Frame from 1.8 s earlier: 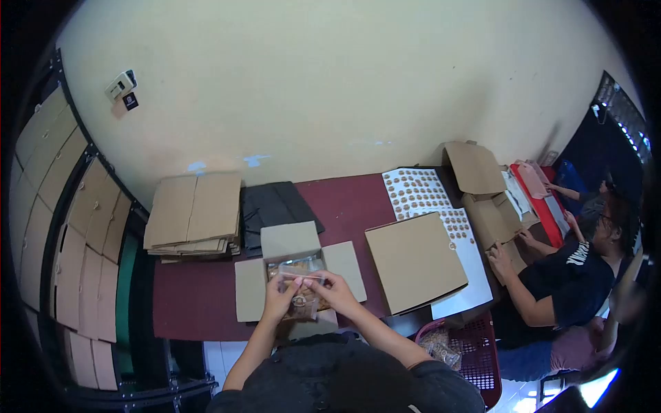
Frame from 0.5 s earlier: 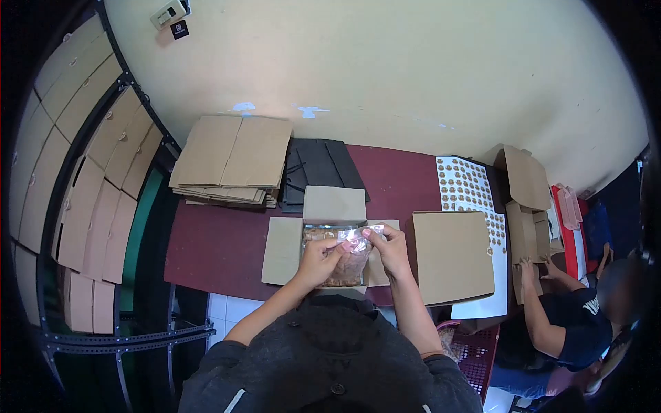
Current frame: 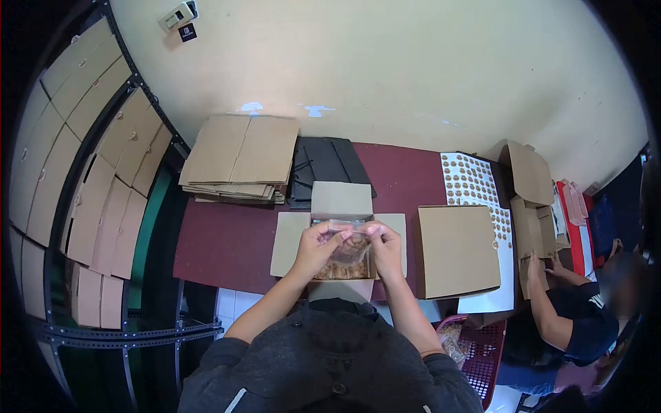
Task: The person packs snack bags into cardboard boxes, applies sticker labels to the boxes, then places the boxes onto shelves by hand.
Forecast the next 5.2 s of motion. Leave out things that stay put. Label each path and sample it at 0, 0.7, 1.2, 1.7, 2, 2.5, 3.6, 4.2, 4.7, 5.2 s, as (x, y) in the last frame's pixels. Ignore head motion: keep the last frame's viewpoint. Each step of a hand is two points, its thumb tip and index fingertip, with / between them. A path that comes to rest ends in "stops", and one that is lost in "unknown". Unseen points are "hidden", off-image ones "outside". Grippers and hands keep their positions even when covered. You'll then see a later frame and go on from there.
clear snack bag: (350, 244) (373, 222) (353, 222) (357, 224) (356, 229) (366, 246) (338, 257) (338, 255) (341, 264) (341, 264)
left hand: (346, 235)/(350, 227) (371, 261)/(362, 219) (354, 242)/(339, 207) (350, 233)/(346, 208) (350, 236)/(342, 214) (367, 270)/(358, 236) (337, 267)/(336, 253) (351, 275)/(356, 259) (393, 345)/(415, 336) (446, 371)/(455, 366)
right hand: (365, 226)/(358, 232) (386, 216)/(378, 212) (358, 228)/(359, 213) (378, 221)/(361, 219) (369, 232)/(359, 224) (361, 253)/(370, 226) (345, 263)/(350, 249) (362, 271)/(367, 258) (427, 361)/(431, 358) (444, 381)/(444, 379)

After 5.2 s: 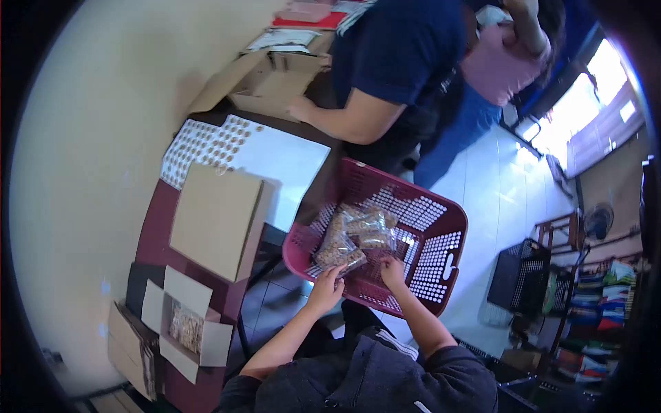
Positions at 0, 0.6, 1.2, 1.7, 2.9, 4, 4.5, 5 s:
clear snack bag: (376, 240) (380, 241) (387, 242) (290, 274) (152, 330) (155, 324) (161, 355) (160, 358)
left hand: (341, 281)/(345, 266) (368, 252)/(361, 241) (376, 255)/(376, 251) (301, 294)/(287, 272) (151, 336)/(153, 326) (160, 323)/(153, 320) (167, 358)/(161, 346) (167, 367)/(152, 349)
right hand: (383, 262)/(382, 260) (388, 250)/(397, 246) (396, 235)/(394, 239) (290, 267)/(294, 269) (141, 325)/(145, 324) (148, 324)/(143, 313) (161, 360)/(149, 347) (141, 348)/(142, 345)

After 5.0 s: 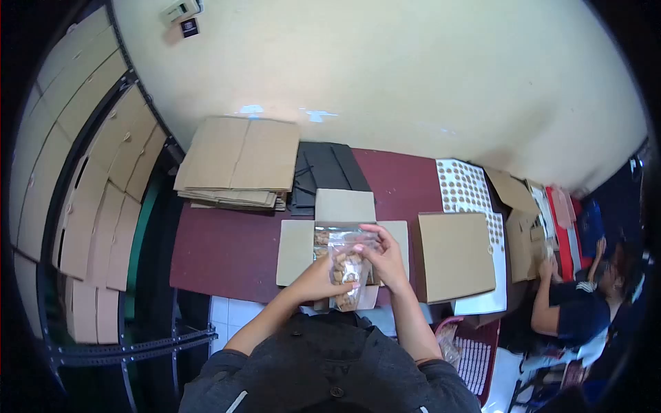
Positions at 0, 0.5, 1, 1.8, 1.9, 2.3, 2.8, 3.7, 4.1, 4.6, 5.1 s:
clear snack bag: (349, 268) (364, 289) (386, 252) (388, 294) (388, 275) (370, 267) (352, 262) (367, 245) (367, 245) hidden hidden
left hand: (356, 288)/(349, 250) (346, 256)/(349, 251) (358, 265)/(353, 223) (329, 263)/(342, 251) (336, 268)/(334, 233) (348, 275)/(344, 260) (297, 263)/(282, 241) (312, 295)/(323, 271) (320, 276)/(318, 263) (317, 266)/(310, 244) (314, 246)/(321, 228)
right hand: (357, 242)/(357, 239) (366, 260)/(365, 260) (359, 244)/(364, 230) (389, 254)/(374, 257) (402, 240)/(387, 241) (389, 245)/(382, 246) (347, 272)/(347, 263) (399, 265)/(405, 259) (401, 263)/(405, 260) (353, 266)/(369, 239) (357, 276)/(375, 264)

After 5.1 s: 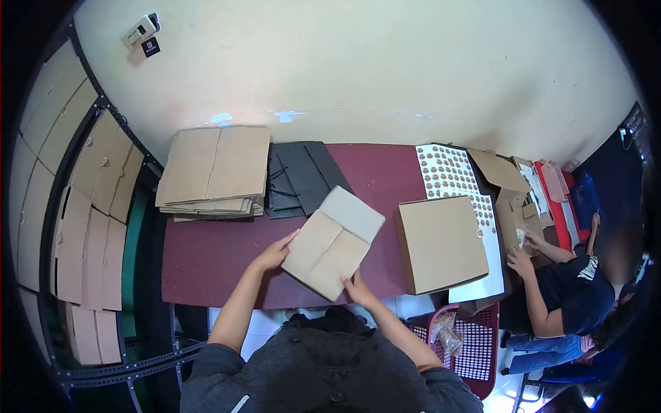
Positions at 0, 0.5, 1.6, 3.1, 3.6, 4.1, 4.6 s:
small cardboard box with four flaps: (326, 254) (326, 259) (322, 241) (320, 250) (323, 255) (324, 259) (321, 254)
left hand: (294, 248)/(299, 229) (333, 242)/(335, 218) (337, 230)/(344, 217) (343, 247)/(343, 226) (333, 259)/(338, 242) (313, 250)/(287, 225) (402, 262)/(402, 241)
right hand: (341, 274)/(359, 259) (324, 278)/(324, 298) (354, 248)/(354, 225) (328, 265)/(333, 257) (354, 248)/(369, 236) (348, 255)/(350, 245) (489, 253)/(496, 249)

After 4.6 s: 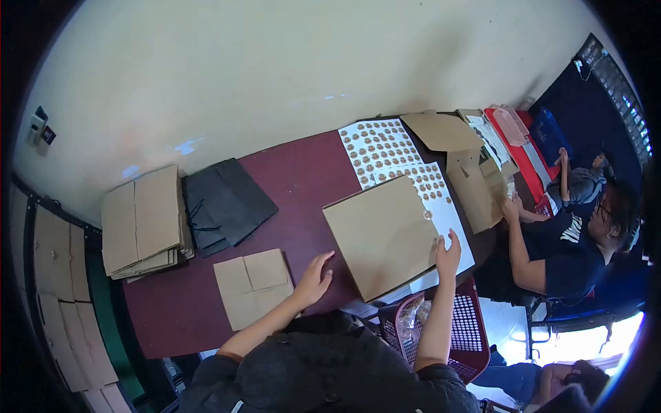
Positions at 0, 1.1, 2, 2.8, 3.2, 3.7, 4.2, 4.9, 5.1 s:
large closed cardboard box: (382, 236) (318, 194) stops
round logo sticker: hidden (414, 209) (414, 209) (413, 209) (412, 210) (411, 215) (343, 237) (242, 292) (235, 291)
left hand: (336, 276)/(332, 252) (302, 201)/(289, 178) (377, 250)/(390, 234) (378, 251)/(390, 234) (378, 250)/(389, 233) (384, 247)/(394, 226) (265, 248)/(265, 233) (237, 289)/(230, 273) (243, 290)/(231, 274)
right hand: (442, 238)/(451, 230) (394, 227)/(395, 216) (401, 228)/(404, 218) (407, 221)/(411, 210) (409, 218)/(411, 217) (409, 225)/(410, 227) (350, 242)/(350, 237) (260, 291)/(265, 285) (260, 287)/(265, 281)

